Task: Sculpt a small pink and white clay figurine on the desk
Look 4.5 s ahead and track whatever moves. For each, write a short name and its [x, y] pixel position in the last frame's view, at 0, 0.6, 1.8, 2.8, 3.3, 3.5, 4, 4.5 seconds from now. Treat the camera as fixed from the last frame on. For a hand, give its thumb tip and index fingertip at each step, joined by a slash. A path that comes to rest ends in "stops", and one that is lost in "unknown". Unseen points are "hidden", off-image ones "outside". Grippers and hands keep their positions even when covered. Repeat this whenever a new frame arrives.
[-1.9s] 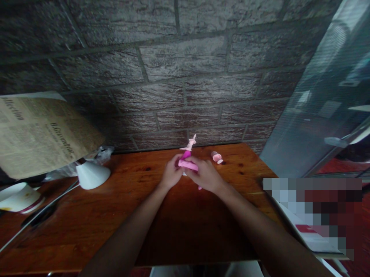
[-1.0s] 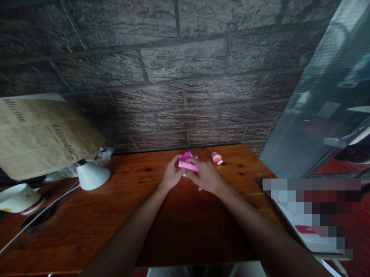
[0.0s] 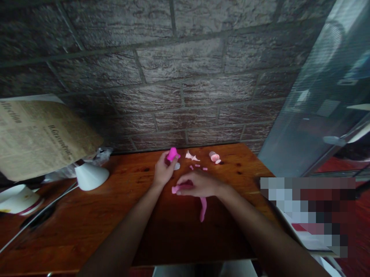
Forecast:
long pink clay strip: [202, 199] [196, 193] stops
magenta clay body with white base: [173, 157] [174, 159] [182, 161] [180, 162] [180, 162] [180, 162] [185, 168] [184, 171]
pale pink pointed clay piece: [191, 156] [188, 158] [193, 153] [196, 165] [197, 167] hidden hidden hidden
left hand: [177, 158]/[174, 153] [179, 159]/[175, 154] [183, 161]/[180, 153] [183, 159]/[182, 155] [181, 159]/[180, 155] [183, 160]/[181, 156] [190, 170]/[189, 162] [189, 170]/[190, 164]
right hand: [177, 196]/[181, 196] [196, 162]/[195, 156] [199, 153]/[197, 148] [201, 156]/[198, 151] [197, 157]/[195, 155] [196, 155]/[195, 155] [187, 159]/[184, 159] [185, 161]/[183, 160]

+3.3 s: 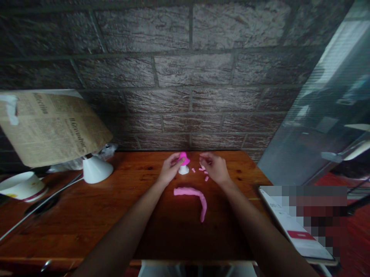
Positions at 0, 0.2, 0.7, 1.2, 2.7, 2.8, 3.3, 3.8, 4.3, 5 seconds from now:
magenta clay body with white base: [184, 162] [185, 161] [190, 168] [188, 170] stops
left hand: [186, 159]/[185, 155] [187, 160]/[185, 156] [194, 170]/[193, 163] [193, 170]/[194, 165] [194, 172]/[196, 167] stops
right hand: [202, 158]/[199, 156] [201, 156]/[199, 156] [193, 159]/[189, 159] [191, 161]/[187, 160] [188, 165]/[188, 165] [188, 165]/[187, 164] [192, 158]/[189, 161] [191, 163]/[192, 163] stops

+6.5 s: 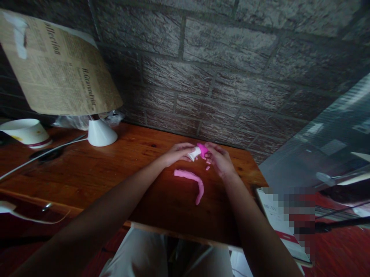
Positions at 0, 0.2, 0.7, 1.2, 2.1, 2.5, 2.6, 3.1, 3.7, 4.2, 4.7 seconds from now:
magenta clay body with white base: [199, 152] [198, 151] [197, 149] [197, 156] [194, 157] [196, 157] [196, 157] [197, 155] [190, 148] stops
left hand: [197, 150]/[197, 148] [195, 150]/[197, 148] [197, 159]/[198, 141] [199, 164]/[200, 151] [200, 164]/[199, 154] [200, 165]/[200, 155] [200, 166]/[201, 154] [200, 164]/[200, 151] [197, 149]/[194, 146] [198, 152]/[195, 147] [199, 153]/[194, 146]
right hand: [205, 145]/[205, 144] [204, 146]/[204, 145] [200, 149]/[202, 140] [200, 147]/[198, 144] [196, 150]/[197, 146] [197, 148]/[198, 146] [198, 148]/[199, 146] [213, 139]/[211, 142] [220, 151]/[223, 153] [213, 156]/[212, 158] [210, 152]/[208, 156]

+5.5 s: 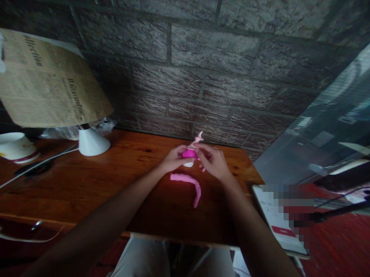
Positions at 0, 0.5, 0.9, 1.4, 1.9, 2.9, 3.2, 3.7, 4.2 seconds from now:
right hand: [197, 151]/[192, 146] [194, 150]/[200, 148] [194, 150]/[199, 142] [195, 149]/[194, 147] [193, 149]/[193, 146] [194, 152]/[192, 150] [199, 145]/[195, 148] [201, 144]/[198, 146] [203, 144]/[201, 144]

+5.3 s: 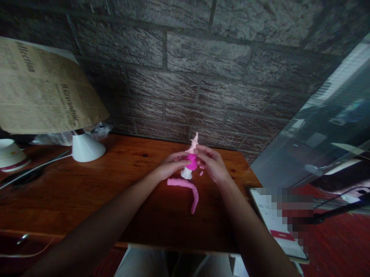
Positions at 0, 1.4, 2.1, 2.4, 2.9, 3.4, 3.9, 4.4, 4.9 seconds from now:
magenta clay body with white base: [190, 165] [190, 167] [188, 167] [188, 168] [188, 166] [188, 166] [188, 168] [184, 158] [182, 154]
pale pink pointed clay piece: [194, 144] [193, 147] [191, 150] [190, 151] [191, 149] [195, 147] [192, 150] [185, 140] [183, 139]
left hand: [191, 163]/[194, 157] [193, 169]/[193, 158] [192, 168]/[193, 157] [192, 168]/[192, 158] [193, 168]/[193, 158] [193, 168]/[191, 161] [193, 168]/[191, 160] [187, 156]/[185, 151] [184, 152]/[181, 148]
right hand: [196, 152]/[193, 148] [193, 154]/[192, 153] [192, 157]/[190, 152] [191, 159]/[190, 154] [192, 157]/[189, 151] [193, 155]/[192, 152] [191, 159]/[189, 156] [197, 153]/[197, 153] [186, 189]/[185, 186]

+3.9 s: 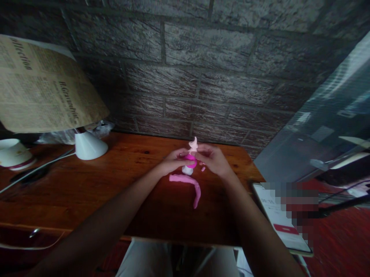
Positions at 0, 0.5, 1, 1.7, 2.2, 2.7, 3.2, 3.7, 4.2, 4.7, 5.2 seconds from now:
long pink clay strip: [193, 182] [193, 182] [193, 181] [198, 152] [198, 151] [197, 151] [198, 151] [198, 150] [199, 149] [198, 157] [196, 161]
magenta clay body with white base: [190, 163] [186, 154] [183, 150] [183, 153] [184, 152] [183, 153] [186, 152] stops
pale pink pointed clay piece: [193, 145] [186, 136] [184, 134] [186, 135] [186, 134] [185, 135] [183, 135] [185, 133] stops
left hand: [194, 163]/[193, 156] [188, 151]/[186, 147] [186, 147]/[182, 144] [181, 143]/[182, 143] [182, 145]/[182, 145] [174, 140]/[172, 145] [182, 143]/[180, 144] [186, 144]/[186, 142] [185, 141]/[187, 141] [185, 140]/[188, 142] [188, 143]/[184, 151]
right hand: [192, 154]/[191, 152] [199, 148]/[198, 148] [188, 184]/[187, 181] [195, 155]/[194, 152] [194, 154]/[193, 150] [194, 154]/[192, 150] [194, 154]/[192, 150] [194, 154]/[191, 148] [194, 153]/[192, 146] [196, 145]/[187, 154] [192, 149]/[183, 155]

